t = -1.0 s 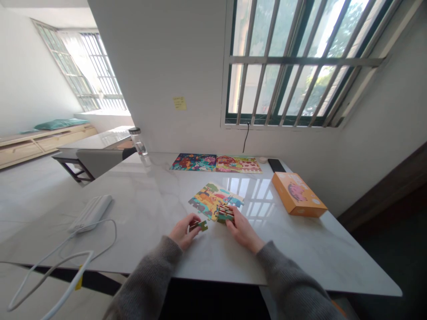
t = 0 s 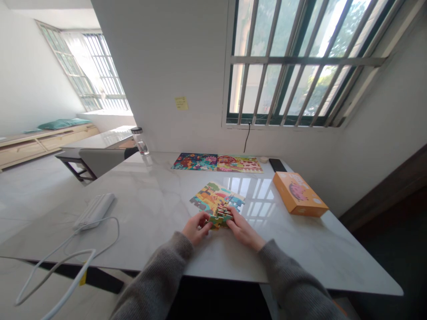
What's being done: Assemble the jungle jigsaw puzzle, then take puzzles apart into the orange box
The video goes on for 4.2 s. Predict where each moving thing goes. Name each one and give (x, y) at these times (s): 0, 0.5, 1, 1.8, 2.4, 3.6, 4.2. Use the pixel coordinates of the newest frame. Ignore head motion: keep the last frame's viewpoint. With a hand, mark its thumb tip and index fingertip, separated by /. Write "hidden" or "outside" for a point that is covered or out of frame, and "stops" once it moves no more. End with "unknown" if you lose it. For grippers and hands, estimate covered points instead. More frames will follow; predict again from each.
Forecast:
stack of jigsaw pieces: (222, 214) (221, 218) (217, 218) (244, 205) (225, 205) (228, 206) (219, 218)
left hand: (215, 223)/(211, 223) (213, 224)/(217, 216) (213, 228)/(215, 211) (205, 218)/(207, 208) (205, 212)/(208, 210) (211, 212)/(207, 212) (211, 224)/(208, 219)
right hand: (228, 221)/(223, 209) (228, 224)/(221, 211) (222, 229)/(217, 215) (245, 209)/(244, 200) (226, 210)/(227, 199) (227, 210)/(227, 200) (227, 225)/(219, 211)

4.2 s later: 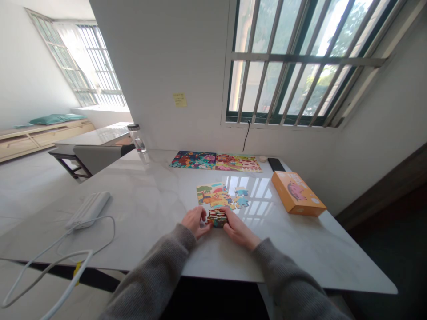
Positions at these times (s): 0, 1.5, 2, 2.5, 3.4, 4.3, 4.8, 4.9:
stack of jigsaw pieces: (218, 218) (202, 213) (204, 213) (204, 213) (210, 222) (210, 215) stops
left hand: (210, 223)/(207, 218) (203, 215)/(201, 208) (203, 215)/(201, 209) (203, 215)/(201, 209) (211, 230)/(210, 219) (212, 224)/(210, 214) (212, 224)/(211, 209) (212, 224)/(211, 207)
right hand: (225, 224)/(217, 211) (227, 199)/(229, 194) (228, 195)/(232, 186) (228, 192)/(226, 190) (224, 212)/(222, 214) (230, 201)/(227, 199) (228, 196)/(229, 200) (229, 200)/(229, 203)

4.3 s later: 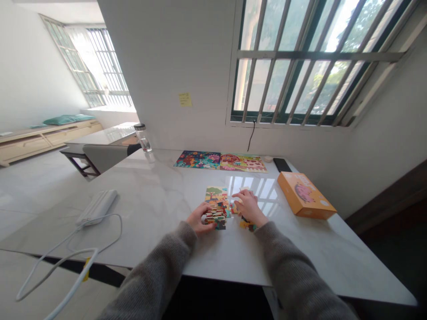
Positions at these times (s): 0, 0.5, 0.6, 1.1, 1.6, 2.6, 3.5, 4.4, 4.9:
stack of jigsaw pieces: (216, 215) (215, 216) (216, 216) (215, 216) (216, 218) (212, 213) (214, 216) (216, 217) (228, 214)
yellow and orange jigsaw piece: hidden hidden hidden hidden (235, 208) (223, 214) (227, 210) hidden hidden
left hand: (218, 224)/(215, 214) (217, 224)/(216, 209) (217, 224)/(216, 207) (216, 228)/(216, 211) (218, 228)/(217, 212) (217, 222)/(213, 208) (216, 229)/(214, 207) (218, 231)/(216, 210) (208, 213)/(208, 202)
right hand: (235, 201)/(232, 199) (234, 196)/(234, 200) (235, 200)/(234, 203) (222, 220)/(225, 220) (239, 209)/(236, 202) (222, 222)/(218, 210) (232, 210)/(225, 205) (224, 225)/(222, 201) (229, 222)/(227, 205)

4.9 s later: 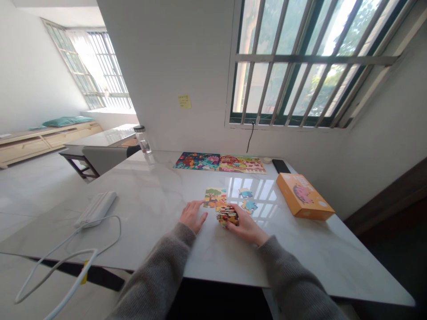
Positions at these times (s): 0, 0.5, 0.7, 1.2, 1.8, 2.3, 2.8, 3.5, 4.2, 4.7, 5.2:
stack of jigsaw pieces: (227, 216) (232, 210) (237, 207) (231, 209) (229, 210) (234, 206) (222, 218) (218, 220) stops
green tree jigsaw piece: hidden hidden hidden (211, 192) (212, 198) (223, 225) (220, 228) hidden hidden hidden hidden
yellow and grey jigsaw piece: hidden hidden hidden hidden hidden hidden (253, 224) (253, 224) (243, 226) (242, 227) (224, 227)
left hand: (207, 214)/(207, 204) (218, 226)/(222, 220) (210, 208)/(214, 200) (213, 200)/(210, 188) (210, 192)/(204, 197) (219, 220)/(216, 222) (213, 225)/(208, 225) (216, 228)/(215, 206) (215, 229)/(217, 208) (216, 230)/(216, 207) (218, 233)/(217, 209)
right hand: (228, 223)/(225, 206) (232, 213)/(231, 202) (234, 207)/(236, 199) (229, 212)/(230, 201) (230, 211)/(229, 200) (230, 211)/(234, 198) (224, 225)/(221, 209) (226, 222)/(219, 210) (246, 220)/(246, 214) (246, 226)/(247, 223) (225, 229)/(223, 230)

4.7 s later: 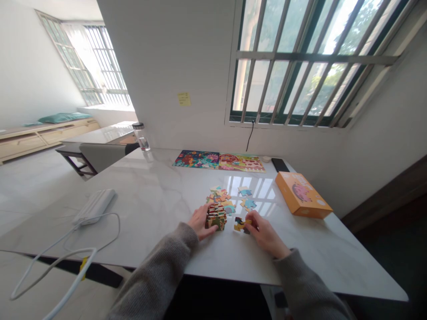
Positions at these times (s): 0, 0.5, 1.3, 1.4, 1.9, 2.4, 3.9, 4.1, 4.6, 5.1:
stack of jigsaw pieces: (216, 218) (215, 218) (216, 218) (216, 218) (216, 218) (216, 218) (226, 220) stops
yellow and grey jigsaw piece: (241, 225) (223, 224) hidden hidden hidden hidden hidden hidden hidden hidden
orange jigsaw piece: hidden (223, 195) (222, 194) (224, 195) (238, 191) (232, 212) hidden hidden hidden hidden
orange and brown jigsaw piece: hidden hidden hidden hidden (212, 201) (212, 201) (212, 201) (214, 200) (204, 208) (212, 223)
left hand: (215, 228)/(215, 205) (217, 231)/(216, 207) (214, 230)/(215, 210) (214, 230)/(215, 210) (214, 229)/(215, 210) (214, 229)/(215, 208) (207, 208)/(210, 196) (209, 206)/(213, 194) (206, 210)/(203, 209) (215, 227)/(209, 223)
right hand: (245, 224)/(246, 221) (224, 227)/(222, 227) (224, 197)/(228, 195) (226, 196)/(228, 197) (240, 196)/(240, 195) (234, 209)/(230, 202) (227, 231)/(222, 211) (227, 231)/(223, 211) (225, 229)/(222, 205) (228, 230)/(221, 206)

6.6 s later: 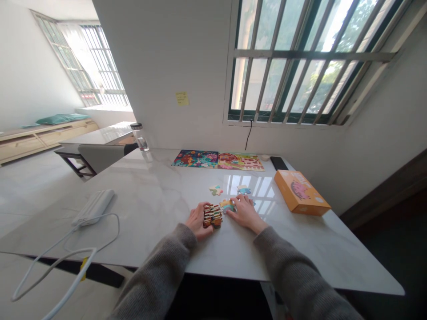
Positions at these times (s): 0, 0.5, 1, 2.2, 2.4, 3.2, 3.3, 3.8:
pale green jigsaw piece: (216, 190) (216, 190) (216, 190) (215, 190) (214, 190) (217, 210) (216, 213) hidden
left hand: (210, 227)/(211, 206) (208, 221)/(208, 201) (209, 221)/(208, 201) (207, 221)/(207, 199) (208, 221)/(207, 199) (208, 221)/(207, 198) (208, 222)/(207, 198) (210, 224)/(213, 199)
right hand: (228, 211)/(230, 202) (234, 215)/(233, 208) (230, 217)/(234, 207) (219, 193)/(215, 190) (216, 196)/(212, 186) (222, 211)/(226, 214) (220, 215)/(224, 218) (220, 221)/(219, 204)

